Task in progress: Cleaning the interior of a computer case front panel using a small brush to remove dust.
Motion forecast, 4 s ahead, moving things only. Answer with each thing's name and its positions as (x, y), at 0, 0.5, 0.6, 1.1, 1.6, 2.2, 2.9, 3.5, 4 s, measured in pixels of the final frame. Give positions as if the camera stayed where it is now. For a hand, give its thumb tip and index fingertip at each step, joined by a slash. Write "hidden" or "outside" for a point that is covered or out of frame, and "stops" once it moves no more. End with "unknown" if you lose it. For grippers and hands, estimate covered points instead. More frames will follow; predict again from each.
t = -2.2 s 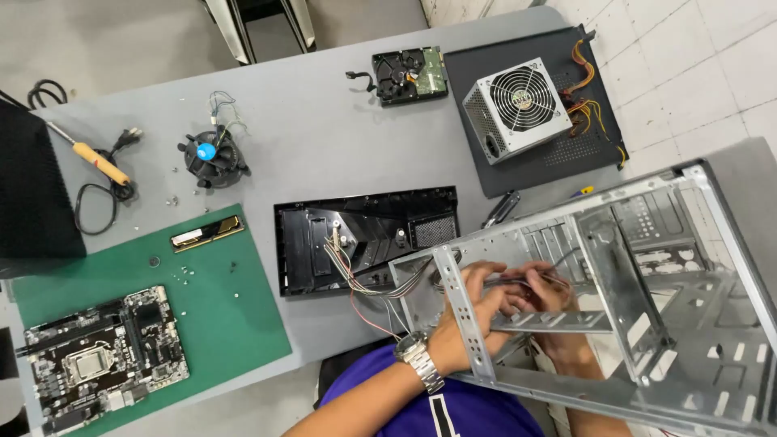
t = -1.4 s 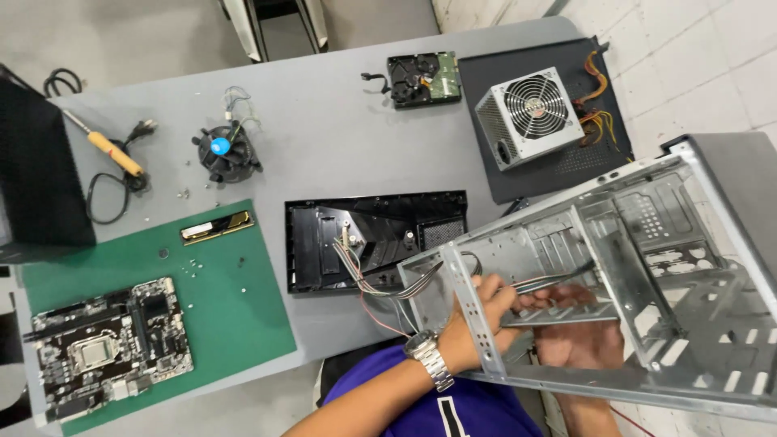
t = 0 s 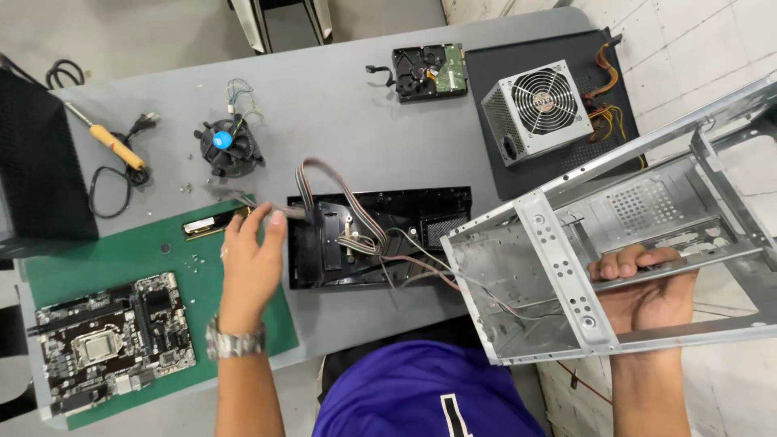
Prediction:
metal computer case chassis: (631, 243) (632, 230) (632, 227) (640, 222) (642, 224) (673, 267) (752, 243) (722, 205) outside
front panel cable bundle: (352, 206) (412, 242) (411, 240) (411, 230) (349, 229) (414, 168) stops
left hand: (276, 217)/(270, 206) (539, 334)/(512, 303) (538, 319)/(513, 311) (455, 286)/(409, 303) (185, 253)/(237, 240) (311, 267)/(299, 301) (551, 382)/(553, 272) (556, 309)/(559, 293) (576, 259)/(534, 212)
right hand: (685, 245)/(646, 267) (699, 240)/(654, 259) (699, 238)/(654, 256) (704, 236)/(655, 254) (740, 232)/(683, 251) outside outside (762, 214)/(706, 264) outside

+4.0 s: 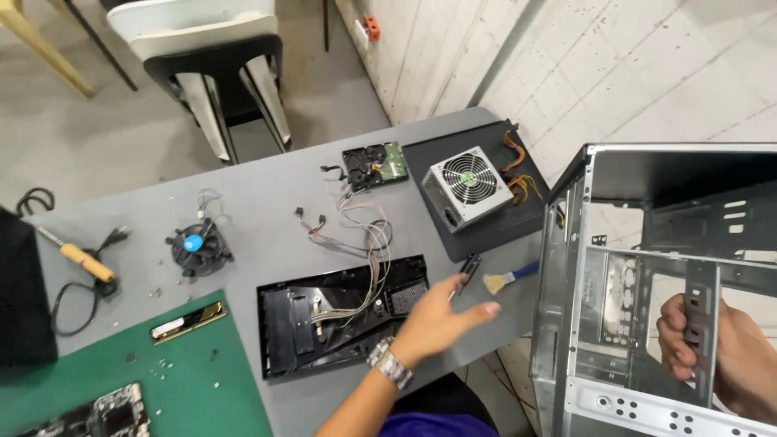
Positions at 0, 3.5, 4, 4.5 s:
metal computer case chassis: (662, 291) (532, 243) stops
black plastic front panel: (344, 316) (359, 287) (355, 302) (355, 309)
left hand: (496, 309)/(465, 274) (312, 351)/(304, 345) (318, 372)/(310, 365) (347, 331)/(334, 308)

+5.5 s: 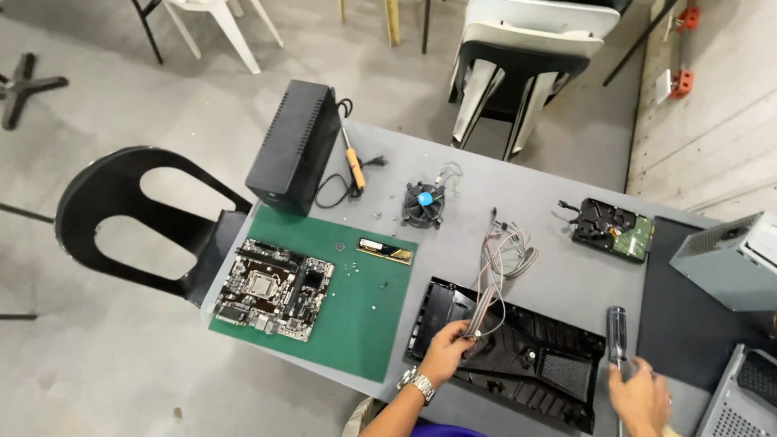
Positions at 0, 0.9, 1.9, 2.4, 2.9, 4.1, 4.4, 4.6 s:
front panel cable bundle: (500, 261) (546, 298) stops
small brush with blue and yellow handle: outside outside outside outside (657, 409) (475, 338) (482, 338) (447, 363)
left hand: (472, 343)/(476, 336) (402, 340)/(391, 327) (410, 330)/(403, 329) (411, 332)/(407, 332) (410, 334)/(405, 333) (417, 330)/(416, 343) (422, 324)/(419, 345) (420, 320)/(421, 334)
right hand: (614, 366)/(631, 361) (571, 417)/(574, 412) (602, 407)/(606, 403) outside/(674, 435) (669, 409)/(673, 414) (495, 375)/(480, 358) (472, 340)/(470, 343) (444, 362)/(436, 352)

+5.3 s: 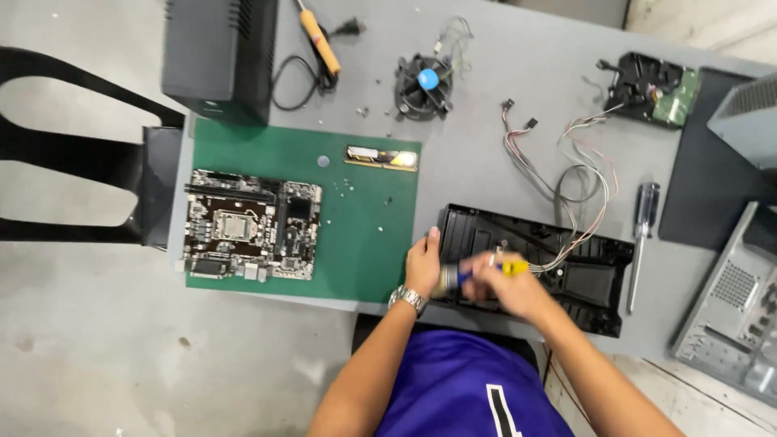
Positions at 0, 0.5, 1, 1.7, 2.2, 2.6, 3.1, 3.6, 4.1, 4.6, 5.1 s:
black plastic front panel: (534, 267) (534, 258) (534, 269) (520, 274) (517, 268) (526, 275) (527, 276) (528, 266) stops
small brush with blue and yellow handle: (476, 273) (479, 263) (481, 235) (475, 211) (470, 264) (467, 287) (507, 296) (517, 293) (493, 281) (484, 282) (490, 292)
left hand: (436, 229)/(442, 243) (430, 230)/(438, 248) (441, 219)/(432, 247) (423, 225)/(423, 236) (428, 223)/(433, 237) (433, 238)/(435, 249) stops
right hand: (472, 273)/(460, 274) (470, 262)/(460, 255) (476, 255)/(470, 238) (473, 224)/(476, 216) (466, 257)/(468, 276) (453, 277)/(472, 289) (488, 290)/(500, 299) (511, 289)/(505, 288) (487, 277)/(484, 276) (477, 286)/(476, 286) (480, 305)/(486, 298)

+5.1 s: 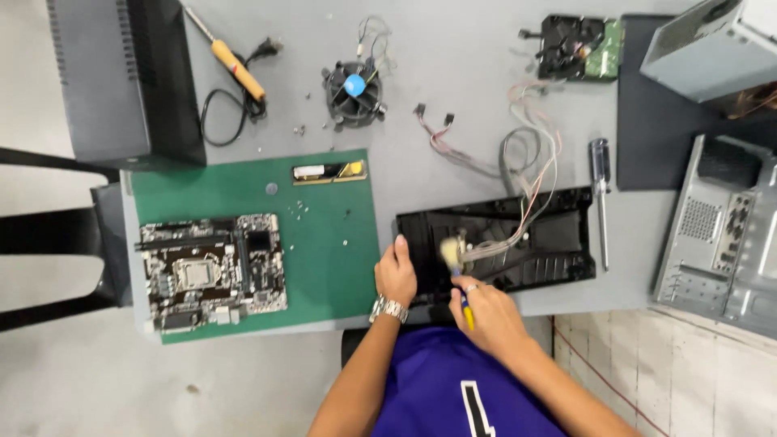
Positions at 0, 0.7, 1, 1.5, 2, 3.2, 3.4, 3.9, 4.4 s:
small brush with blue and yellow handle: (459, 282) (483, 301) (515, 283) (502, 295) (538, 291) (465, 319) (542, 290) (610, 271) (555, 267)
right hand: (453, 296)/(459, 287) (483, 304)/(480, 301) (506, 297)/(504, 291) (506, 292)/(498, 291) (538, 294)/(536, 293) (464, 318)/(458, 316) (538, 288)/(531, 292) (602, 269)/(595, 275) (561, 251)/(556, 262)

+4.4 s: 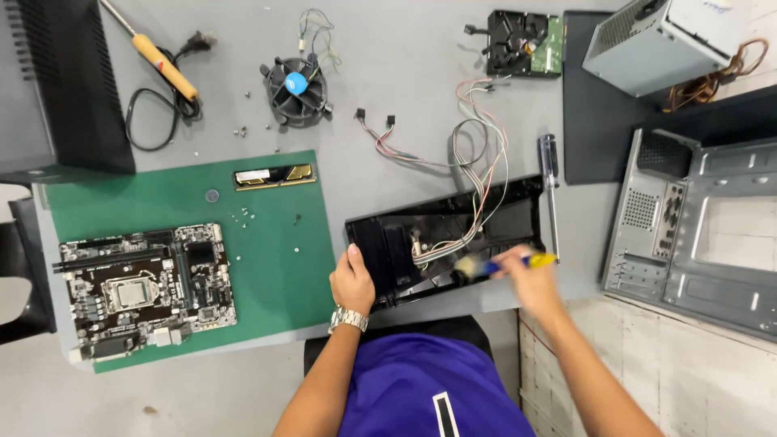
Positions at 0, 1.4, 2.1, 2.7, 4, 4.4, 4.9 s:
black plastic front panel: (444, 242) (448, 250) (418, 253) (477, 187) (443, 190) (466, 175) (470, 170)
small brush with blue and yellow handle: (504, 265) (506, 299) (615, 267) (481, 284) (454, 285) (465, 293) (456, 279)
left hand: (351, 245)/(359, 262) (353, 254)/(357, 269) (347, 248)/(341, 256) (424, 173)/(440, 147) (430, 138)/(392, 93) (426, 232)/(408, 242) (411, 227)/(413, 237)
right hand: (509, 248)/(505, 259) (513, 300)/(506, 291) (591, 269)/(598, 267) (475, 291)/(463, 276) (450, 288)/(436, 280) (445, 291)/(433, 284) (446, 281)/(440, 277)

